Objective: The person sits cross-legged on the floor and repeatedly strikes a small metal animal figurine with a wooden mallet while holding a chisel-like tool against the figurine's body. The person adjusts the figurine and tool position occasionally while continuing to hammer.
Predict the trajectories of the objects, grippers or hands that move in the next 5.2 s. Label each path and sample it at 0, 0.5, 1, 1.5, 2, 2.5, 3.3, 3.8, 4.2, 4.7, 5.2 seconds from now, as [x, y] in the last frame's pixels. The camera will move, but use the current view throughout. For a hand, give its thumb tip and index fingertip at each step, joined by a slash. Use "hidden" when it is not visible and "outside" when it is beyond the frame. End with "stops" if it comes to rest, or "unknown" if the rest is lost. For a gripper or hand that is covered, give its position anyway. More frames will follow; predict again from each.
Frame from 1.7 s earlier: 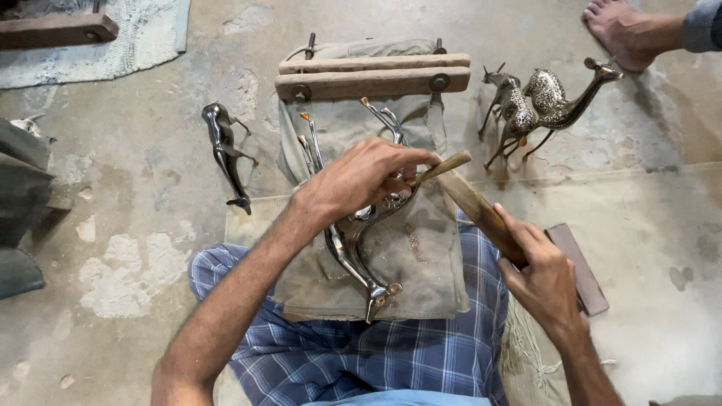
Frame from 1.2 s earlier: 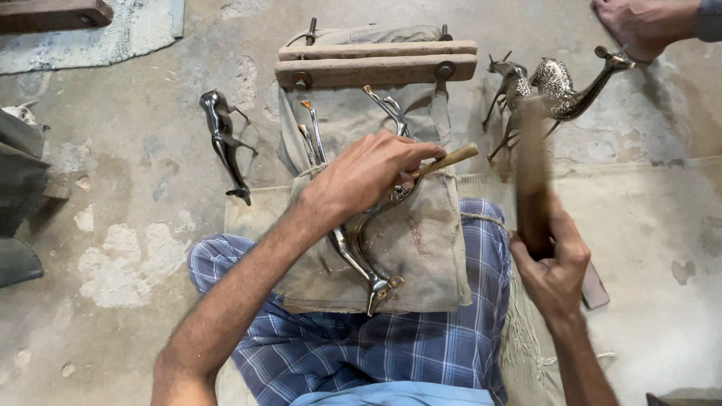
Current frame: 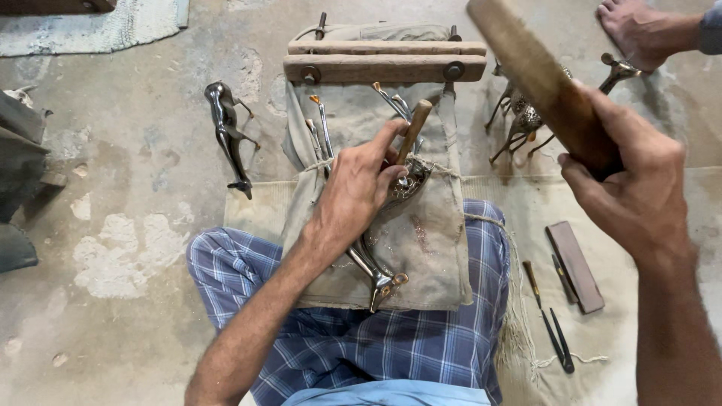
wooden mallet stick: [553, 95] [543, 83] [530, 137] [474, 93] [494, 92] [476, 73] [529, 60] [558, 104] [587, 125] [546, 189] [579, 143]
wooden-handled engraving chisel: [412, 135] [402, 139] [377, 148] [376, 147] [376, 140] [373, 139] [414, 132] [425, 132] [443, 146] stops
left hand: [401, 167]/[406, 125] [398, 169]/[396, 124] [395, 171]/[371, 135] [394, 170]/[372, 135] [393, 167]/[371, 132] [392, 163]/[370, 132] [410, 169]/[408, 122] [414, 171]/[420, 120] [419, 176]/[441, 138] stops
right hand: [569, 162]/[565, 97] [576, 153]/[556, 85] [566, 151]/[516, 115] [534, 103]/[486, 63] [571, 110]/[509, 53] [531, 81]/[487, 36] [563, 106]/[540, 36] [586, 150]/[578, 77] [578, 183]/[590, 129] [553, 234]/[566, 190] [564, 206]/[582, 154]

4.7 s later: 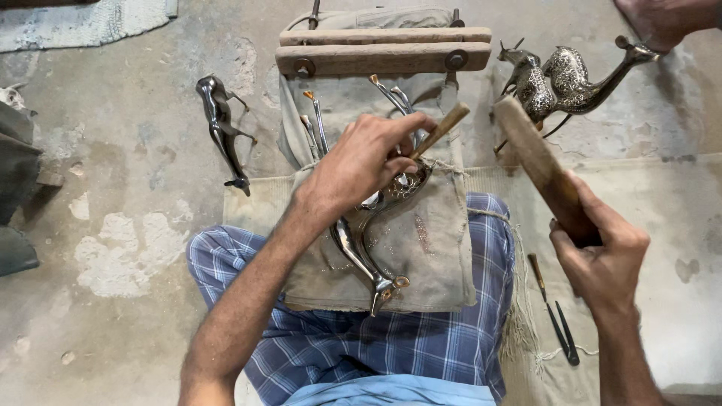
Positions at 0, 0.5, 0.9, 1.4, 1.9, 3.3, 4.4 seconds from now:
wooden mallet stick: [549, 178] [585, 130] [553, 132] [549, 99] [550, 71] [591, 114] [490, 5]
wooden-handled engraving chisel: [437, 133] [437, 134] [426, 123] [418, 124] [406, 122] [390, 116] [379, 124]
left hand: [415, 164]/[436, 130] [417, 166]/[435, 125] [412, 163]/[422, 122] [397, 157]/[412, 115] [400, 156]/[402, 113] [404, 147]/[380, 100] [404, 151]/[380, 117]
right hand: [556, 224]/[570, 179] [568, 197]/[588, 142] [565, 172]/[572, 111] [566, 151]/[562, 85] [571, 130]/[554, 58] [464, 207]/[471, 172] [555, 48]/outside

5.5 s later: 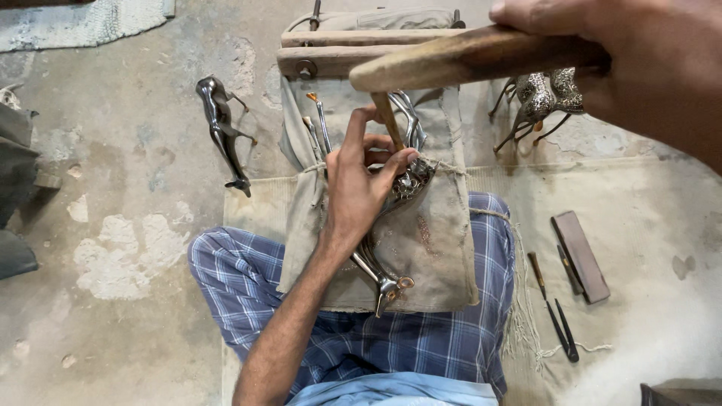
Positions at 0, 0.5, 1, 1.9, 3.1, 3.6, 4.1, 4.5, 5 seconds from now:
wooden mallet stick: [502, 54] [531, 57] [590, 77] [626, 114] [602, 243] [625, 260] [602, 103] [558, 75] [558, 100]
wooden-handled engraving chisel: [389, 124] [416, 115] [445, 119] [458, 130] [469, 186] [435, 121] [433, 119] [419, 127] [419, 124]
left hand: [414, 150]/[387, 113] [420, 148]/[410, 101] [430, 152]/[443, 103] [435, 160]/[458, 115] [437, 172]/[479, 167] [429, 156]/[434, 111] [427, 156]/[428, 106] [419, 157]/[416, 114] [423, 155]/[415, 109]
right hand: [560, 59]/[524, 9] [590, 75]/[559, 15] [605, 126]/[624, 43] [587, 175]/[615, 107] [552, 240]/[575, 221] [527, 247]/[560, 232] [566, 164]/[592, 119] [603, 119]/[588, 37] [619, 127]/[583, 49]

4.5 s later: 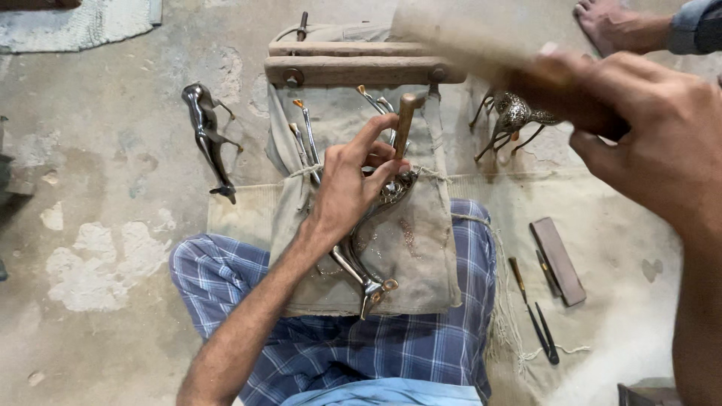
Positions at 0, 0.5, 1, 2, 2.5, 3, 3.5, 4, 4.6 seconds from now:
wooden mallet stick: [530, 79] [532, 103] [538, 85] [546, 117] [539, 168] [519, 213] [558, 137] [537, 92] [577, 89]
wooden-handled engraving chisel: [403, 131] [403, 128] [404, 122] [431, 123] [451, 145] [458, 154] [412, 122] [414, 121] [425, 127]
left hand: [404, 159]/[400, 118] [408, 157]/[399, 113] [411, 154]/[401, 111] [417, 155]/[428, 110] [431, 166]/[455, 128] [427, 168]/[451, 150] [414, 153]/[406, 108] [412, 153]/[408, 110] [415, 157]/[423, 112]
right hand: [573, 120]/[556, 44] [588, 128]/[552, 54] [594, 126]/[567, 46] [585, 155]/[580, 78] [543, 215]/[571, 165] [507, 249]/[527, 218] [530, 197]/[569, 144] [585, 128]/[573, 50] [582, 154]/[588, 77]

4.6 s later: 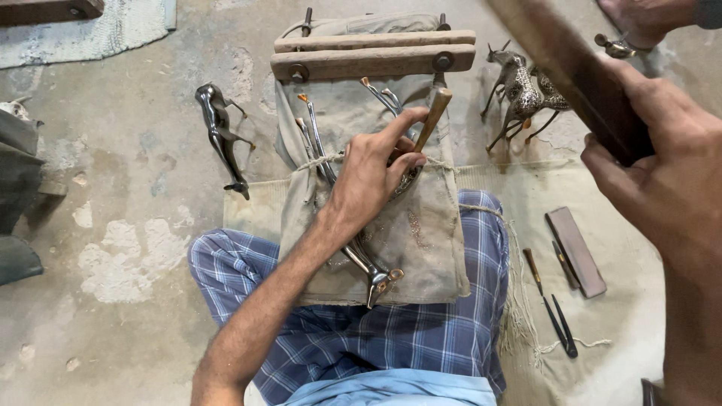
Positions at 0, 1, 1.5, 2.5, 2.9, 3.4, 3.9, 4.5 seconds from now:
wooden mallet stick: [581, 79] [582, 160] [538, 199] [574, 110] [544, 106] [546, 127] [544, 162] [592, 253]
wooden-handled engraving chisel: [429, 124] [457, 148] [464, 161] [426, 124] [427, 124] [435, 128] [454, 148] [426, 93]
left hand: [420, 154]/[426, 110] [431, 173]/[459, 130] [432, 181]/[466, 149] [421, 160]/[422, 112] [421, 158]/[423, 112] [420, 159]/[433, 118] [429, 174]/[456, 132] [420, 132]/[424, 82]
right hand: [590, 146]/[591, 66] [572, 204]/[601, 150] [545, 237]/[579, 191] [584, 156]/[611, 93] [594, 140]/[577, 71] [575, 157]/[569, 91] [568, 200]/[583, 152] [505, 258]/[522, 248]

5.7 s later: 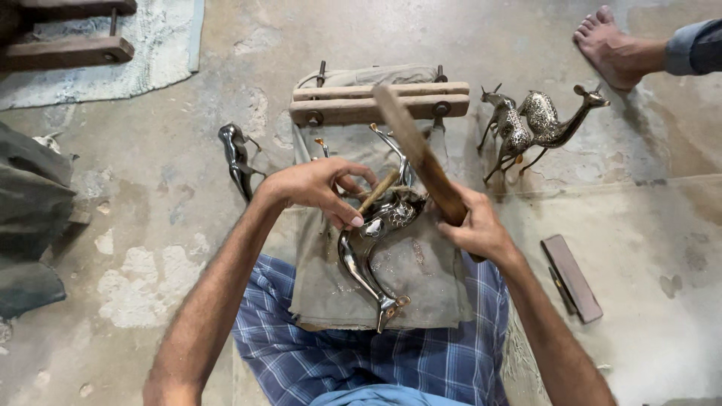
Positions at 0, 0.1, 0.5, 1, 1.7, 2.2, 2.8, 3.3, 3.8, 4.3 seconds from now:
wooden mallet stick: [426, 167] [418, 168] [430, 124] [555, 249] [554, 225] [525, 240] [565, 202] [526, 178] [535, 112] [513, 117]
wooden-handled engraving chisel: [376, 194] [376, 193] [380, 173] [466, 174] [472, 200] [470, 210] [464, 188] [445, 166] [431, 161] [430, 163]
partly engraved metal deer figurine: [375, 228] [375, 226] [379, 235] [409, 233] [396, 234] stops
left hand: [359, 223]/[375, 190] [358, 223]/[375, 191] [374, 203]/[380, 166] [450, 204]/[466, 166] [447, 216]/[477, 192] [441, 221]/[473, 204] [445, 210]/[460, 182] [439, 193]/[445, 164] [436, 191]/[428, 158] [433, 192]/[425, 163]
right hand: [437, 224]/[433, 180] [437, 227]/[432, 182] [443, 189]/[450, 165] [491, 263]/[501, 263] [508, 257]/[517, 261] [518, 264]/[532, 262] [534, 240]/[550, 218] [541, 222]/[544, 176] [553, 165]/[544, 115] [543, 166]/[523, 121]

